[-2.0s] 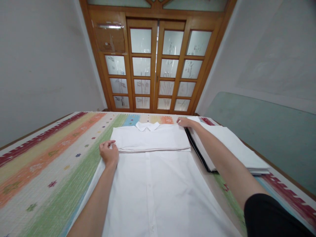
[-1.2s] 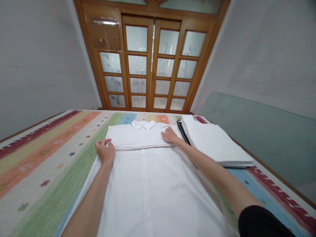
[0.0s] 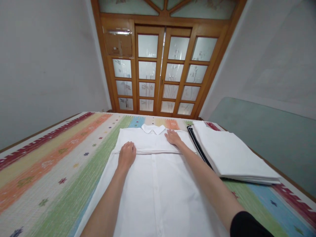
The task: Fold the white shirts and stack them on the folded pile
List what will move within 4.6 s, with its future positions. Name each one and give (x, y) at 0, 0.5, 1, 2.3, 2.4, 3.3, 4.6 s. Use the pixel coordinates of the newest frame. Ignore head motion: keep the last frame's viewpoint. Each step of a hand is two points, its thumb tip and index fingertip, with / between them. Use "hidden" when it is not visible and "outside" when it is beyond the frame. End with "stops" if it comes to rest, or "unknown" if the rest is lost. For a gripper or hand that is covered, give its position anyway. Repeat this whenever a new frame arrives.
left hand: (133, 147)/(136, 146) (133, 147)/(136, 147) (133, 147)/(135, 146) (134, 147)/(135, 146) (133, 147)/(135, 145) (134, 144)/(128, 138) (138, 135)/(136, 138)
right hand: (165, 134)/(167, 131) (166, 131)/(165, 129) (164, 128)/(163, 128) (173, 131)/(175, 131) (170, 134)/(175, 131) (173, 137)/(182, 134) (176, 137)/(175, 137)

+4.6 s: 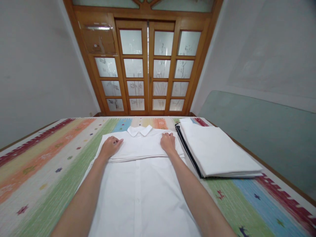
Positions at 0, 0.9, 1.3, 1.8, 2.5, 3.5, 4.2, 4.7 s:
white collared button-up shirt: (139, 179) (139, 180) (139, 180) (141, 180) (142, 180) (142, 183) (140, 184) (141, 186)
left hand: (122, 140)/(120, 144) (118, 141)/(110, 147) (116, 142)/(110, 149) (112, 143)/(110, 147) (112, 143)/(110, 147) (101, 153)/(100, 150) (113, 155)/(113, 148) (116, 158)/(116, 150)
right hand: (164, 138)/(163, 137) (163, 136)/(165, 135) (160, 138)/(166, 134) (168, 134)/(167, 132) (172, 131)/(172, 130) (171, 133)/(171, 131) (155, 142)/(161, 137) (163, 146)/(171, 140)

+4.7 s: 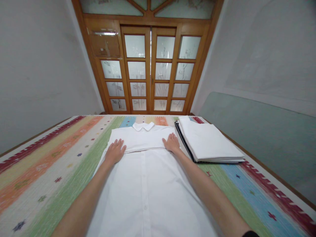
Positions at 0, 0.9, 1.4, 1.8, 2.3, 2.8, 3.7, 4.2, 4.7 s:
left hand: (124, 147)/(123, 142) (122, 148)/(121, 144) (122, 148)/(121, 144) (122, 148)/(121, 144) (122, 148)/(121, 144) (122, 148)/(121, 144) (122, 148)/(121, 144) (123, 149)/(121, 144) (120, 166)/(119, 156)
right hand: (163, 139)/(171, 135) (173, 131)/(176, 128) (173, 130)/(176, 128) (168, 129)/(170, 128) (167, 126)/(167, 128) (171, 121)/(172, 119) (167, 129)/(167, 128) (164, 144)/(166, 138) (173, 168)/(168, 158)

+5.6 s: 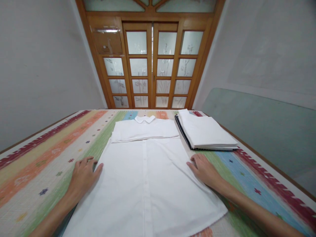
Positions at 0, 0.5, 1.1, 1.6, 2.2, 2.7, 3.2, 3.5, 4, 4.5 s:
left hand: (102, 164)/(98, 165) (98, 165)/(97, 169) (105, 154)/(102, 158) (109, 154)/(109, 150) (107, 162)/(102, 154) (101, 164)/(96, 160) (107, 162)/(104, 165) (104, 159)/(104, 159) (98, 159)/(96, 158) (96, 162)/(93, 163)
right hand: (189, 162)/(191, 164) (192, 161)/(193, 166) (187, 152)/(186, 152) (177, 150)/(175, 149) (178, 158)/(177, 147) (190, 162)/(189, 153) (189, 159)/(189, 161) (190, 155)/(192, 153) (196, 156)/(197, 151) (193, 160)/(190, 152)

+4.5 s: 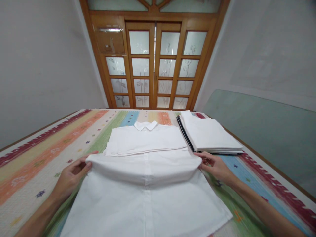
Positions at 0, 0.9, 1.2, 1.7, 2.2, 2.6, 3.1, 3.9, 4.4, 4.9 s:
left hand: (95, 165)/(92, 164) (100, 159)/(95, 162) (102, 160)/(99, 163) (102, 158)/(99, 163) (103, 160)/(99, 165) (102, 164)/(98, 161) (142, 145)/(140, 139) (136, 142)/(135, 138) (135, 143)/(134, 137) (101, 167)/(98, 161)
right hand: (197, 164)/(192, 156) (193, 154)/(194, 158) (189, 154)/(192, 153) (189, 152)/(190, 148) (190, 158)/(186, 155) (193, 160)/(188, 156) (155, 141)/(156, 135) (158, 142)/(157, 136) (157, 143)/(156, 135) (191, 158)/(190, 154)

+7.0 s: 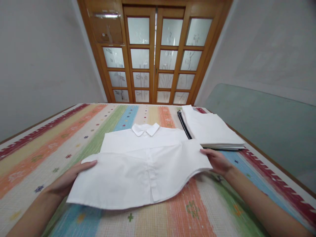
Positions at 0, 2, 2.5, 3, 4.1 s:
white collared button-up shirt: (147, 161) (146, 153) stops
right hand: (198, 153)/(189, 152) (198, 173)/(206, 176) (198, 170)/(208, 176) (187, 146)/(188, 144) (185, 137)/(183, 136)

